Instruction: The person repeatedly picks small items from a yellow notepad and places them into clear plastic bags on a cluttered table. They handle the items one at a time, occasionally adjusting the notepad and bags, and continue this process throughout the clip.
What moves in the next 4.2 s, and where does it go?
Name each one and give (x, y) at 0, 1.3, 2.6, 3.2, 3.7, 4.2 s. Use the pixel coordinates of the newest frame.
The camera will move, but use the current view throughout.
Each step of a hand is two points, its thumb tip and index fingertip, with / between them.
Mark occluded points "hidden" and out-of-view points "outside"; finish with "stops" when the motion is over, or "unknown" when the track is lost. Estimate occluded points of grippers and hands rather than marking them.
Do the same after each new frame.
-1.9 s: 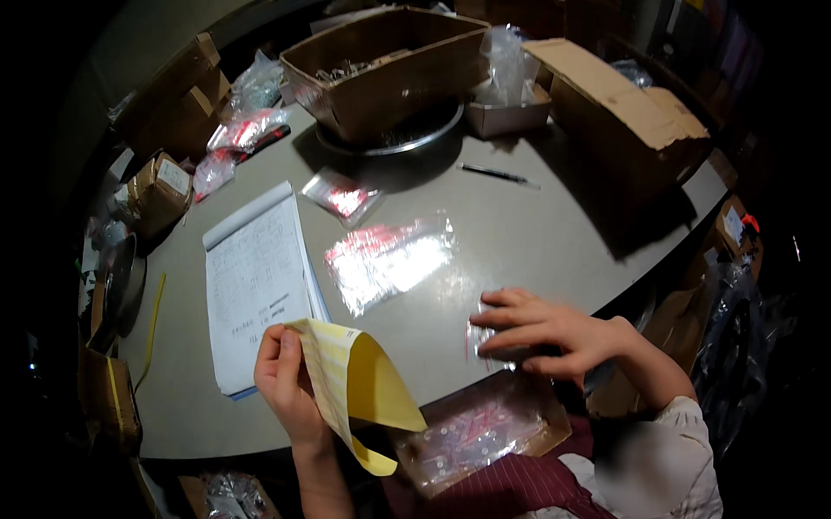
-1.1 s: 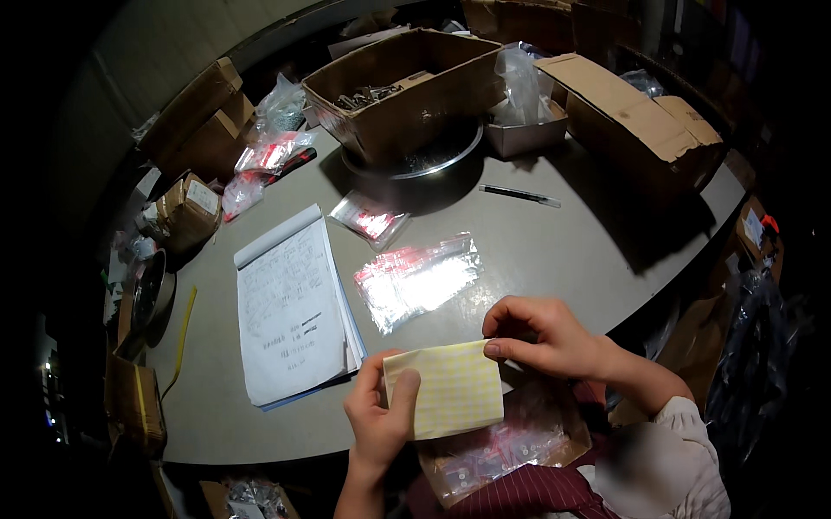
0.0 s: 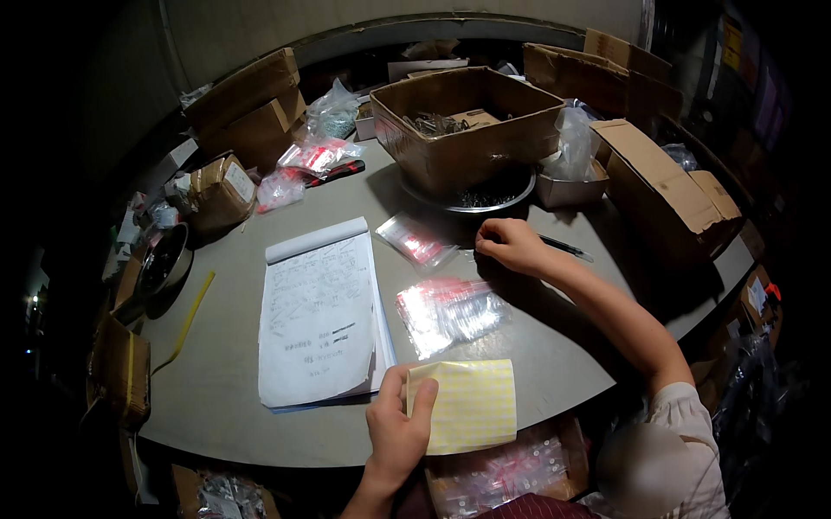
yellow sticker sheet: (467, 406) (484, 397) (491, 426) (488, 412) (507, 431) (540, 420)
small clear zip bag: hidden hidden hidden (477, 259) (497, 270) (528, 317)
left hand: (430, 383)/(423, 373) (460, 408)/(450, 384) (464, 390)/(461, 382) (460, 384)/(454, 374) (491, 396)/(486, 383) (532, 377)/(527, 361)
right hand: (481, 245)/(480, 241) (531, 378)/(526, 368) (512, 390)/(504, 372) (497, 262)/(498, 259) (510, 287)/(511, 287) (543, 318)/(543, 315)

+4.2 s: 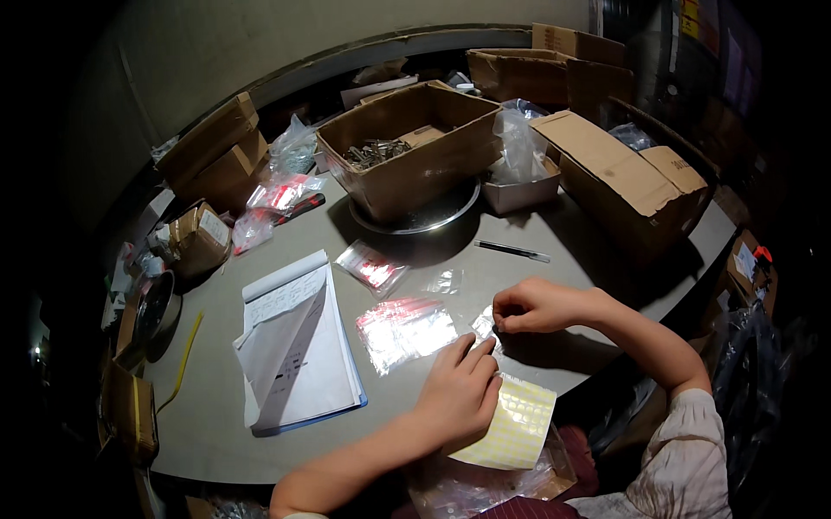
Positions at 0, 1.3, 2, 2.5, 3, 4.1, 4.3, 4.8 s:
yellow sticker sheet: (509, 424) (512, 424) (514, 426) (513, 422) (511, 418) (500, 397) (517, 402) (522, 411)
small clear zip bag: (487, 326) (486, 330) (473, 325) (461, 322) (471, 322) (496, 278) stops
small clear zip bag: hidden hidden hidden hidden hidden (485, 319) (485, 319) (469, 333)
left hand: (496, 384)/(490, 369) (495, 386)/(489, 371) (494, 391)/(487, 375) (490, 381)/(481, 367) (493, 378)/(482, 365) (477, 356)/(474, 349) (478, 377)/(475, 361) (490, 385)/(484, 376)
right hand: (502, 325)/(504, 321) (486, 307)/(482, 306) (484, 328)/(487, 327) (477, 314)/(485, 299) (480, 317)/(488, 295) (521, 357)/(510, 345) (503, 320)/(504, 311) (460, 331)/(463, 326)

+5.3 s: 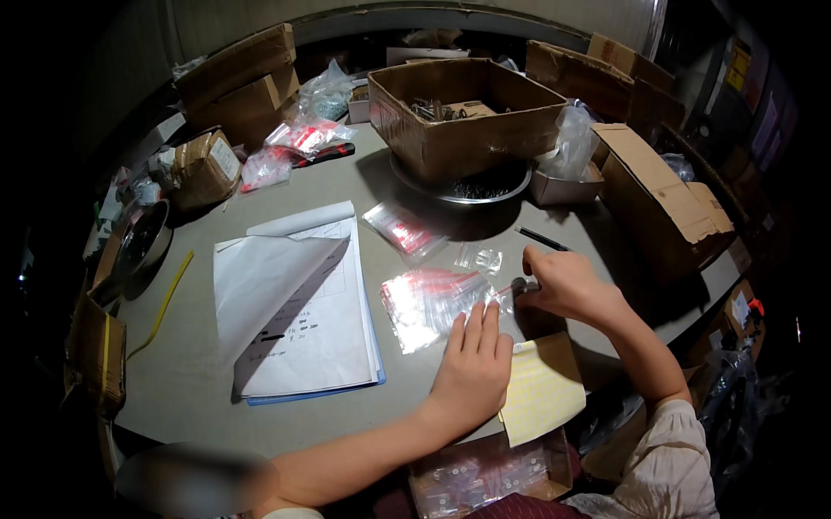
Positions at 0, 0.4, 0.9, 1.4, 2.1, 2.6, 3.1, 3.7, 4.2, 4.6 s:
yellow sticker sheet: (540, 388) (541, 389) (538, 383) (463, 389) (478, 391) (512, 387) (520, 402) (524, 399) (522, 393) (502, 342)
small clear zip bag: (553, 268) (553, 268) (563, 274) (559, 348) hidden hidden hidden hidden hidden hidden
small clear zip bag: (510, 300) (517, 294) (526, 288) (512, 337) hidden hidden hidden hidden hidden hidden
small clear zip bag: hidden hidden hidden hidden hidden hidden (492, 297) (479, 299) (517, 303) hidden
left hand: (503, 355)/(500, 345) (496, 364)/(494, 345) (491, 361)/(490, 342) (441, 336)/(449, 326) (464, 335)/(466, 326) (475, 343)/(476, 328) (495, 362)/(498, 342) (494, 367)/(494, 342) (494, 348)/(494, 332) (457, 287)/(452, 294)
right hand: (517, 297)/(527, 271) (483, 298)/(487, 284) (549, 283)/(548, 258) (541, 367)/(519, 338) (530, 364)/(530, 350) (545, 353)/(544, 343) (520, 301)/(521, 298) (497, 293)/(497, 281) (526, 305)/(528, 290) (538, 442)/(520, 433)

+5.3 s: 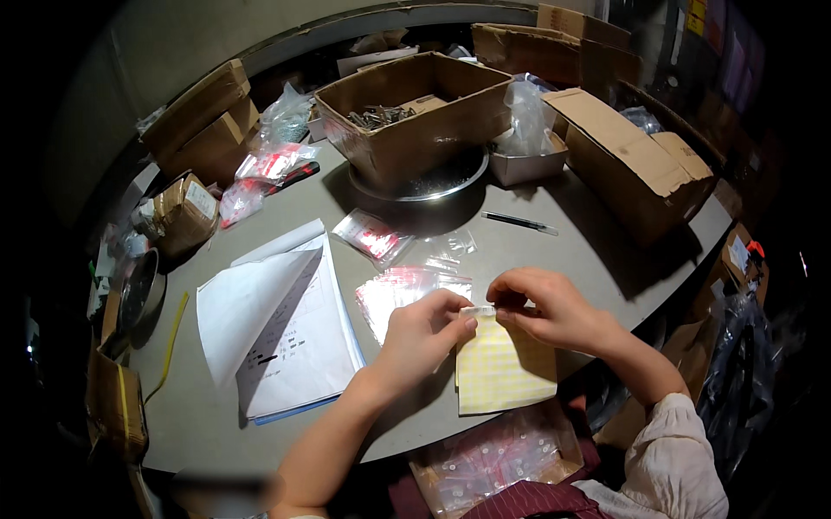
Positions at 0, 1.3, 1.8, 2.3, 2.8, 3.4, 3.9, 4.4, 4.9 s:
yellow sticker sheet: (504, 363) (515, 404) (502, 382) (517, 368) (505, 388) (507, 402) (511, 418) (509, 415) (491, 421)
small clear zip bag: (453, 289) (448, 293) (441, 287) (477, 277) (477, 277) hidden hidden (496, 261) (498, 284)
small clear zip bag: hidden hidden hidden hidden (442, 301) (460, 300) (452, 311) (479, 283) (475, 295)
left hand: (471, 320)/(468, 315) (498, 356)/(496, 348) (468, 345)/(463, 324) (474, 321)/(473, 323) (474, 348)/(473, 334) (476, 360)/(468, 340) (485, 373)/(482, 355) (487, 367)/(486, 346) (479, 361)/(481, 346)
right hand: (505, 320)/(496, 301) (471, 290)/(476, 275) (458, 281)/(455, 266) (492, 324)/(486, 308) (498, 333)/(493, 320) (473, 294)/(487, 280) (455, 306)/(453, 290) (515, 273)/(505, 259) (518, 323)/(498, 304)

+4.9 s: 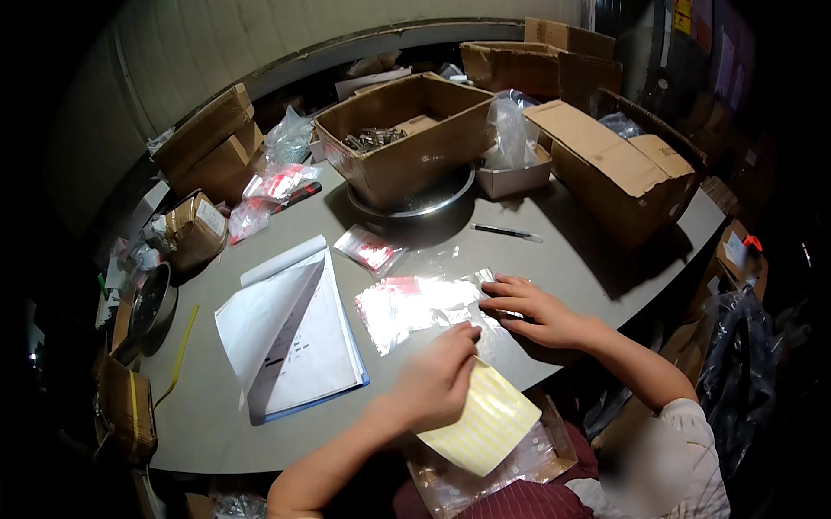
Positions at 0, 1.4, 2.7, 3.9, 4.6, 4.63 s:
yellow sticker sheet: (480, 418) (464, 418) (469, 397) (468, 411) (464, 399) (466, 398)
small clear zip bag: hidden hidden (436, 303) (455, 302) hidden hidden
left hand: (466, 362)/(469, 348) (445, 419)/(440, 386) (449, 357)/(445, 342) (460, 360)/(454, 350) (448, 350)/(447, 349) (448, 350)/(447, 349)
right hand: (506, 327)/(486, 309) (481, 394)/(470, 373) (474, 300)/(473, 292) (479, 299)/(481, 278) (525, 361)/(524, 348) (520, 363)/(518, 348)

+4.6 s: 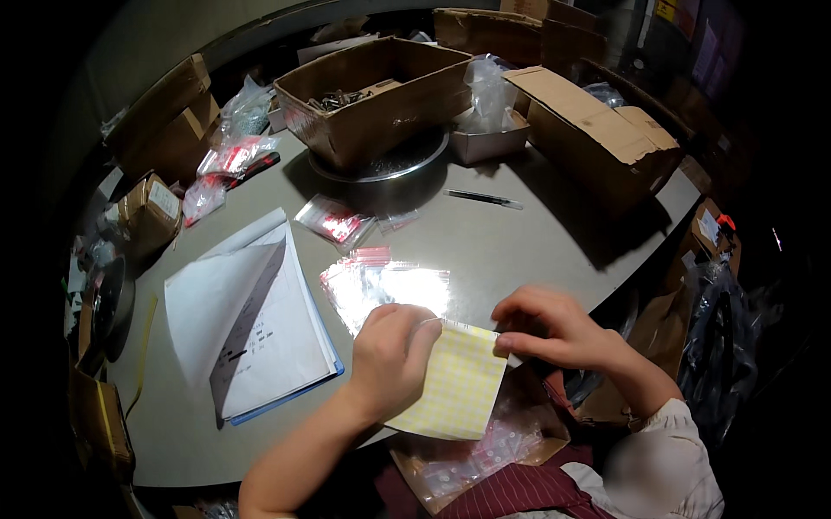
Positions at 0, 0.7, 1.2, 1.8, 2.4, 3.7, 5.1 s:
yellow sticker sheet: (453, 380) (460, 377) (475, 391) (477, 393) (419, 299) (459, 369) (467, 385)
small clear zip bag: (430, 289) (430, 289) (416, 291) (410, 286) (472, 376) hidden hidden
left hand: (431, 328)/(429, 327) (436, 336)/(432, 328) (450, 350)/(444, 335) (457, 352)/(447, 342) (362, 274)/(359, 270) (426, 326)/(420, 320) (436, 338)/(431, 320)
right hand: (509, 339)/(506, 323) (508, 334)/(498, 328) (445, 293)/(447, 284) (438, 296)/(434, 280) (507, 368)/(489, 356) (483, 324)/(471, 315) (429, 273)/(429, 247)

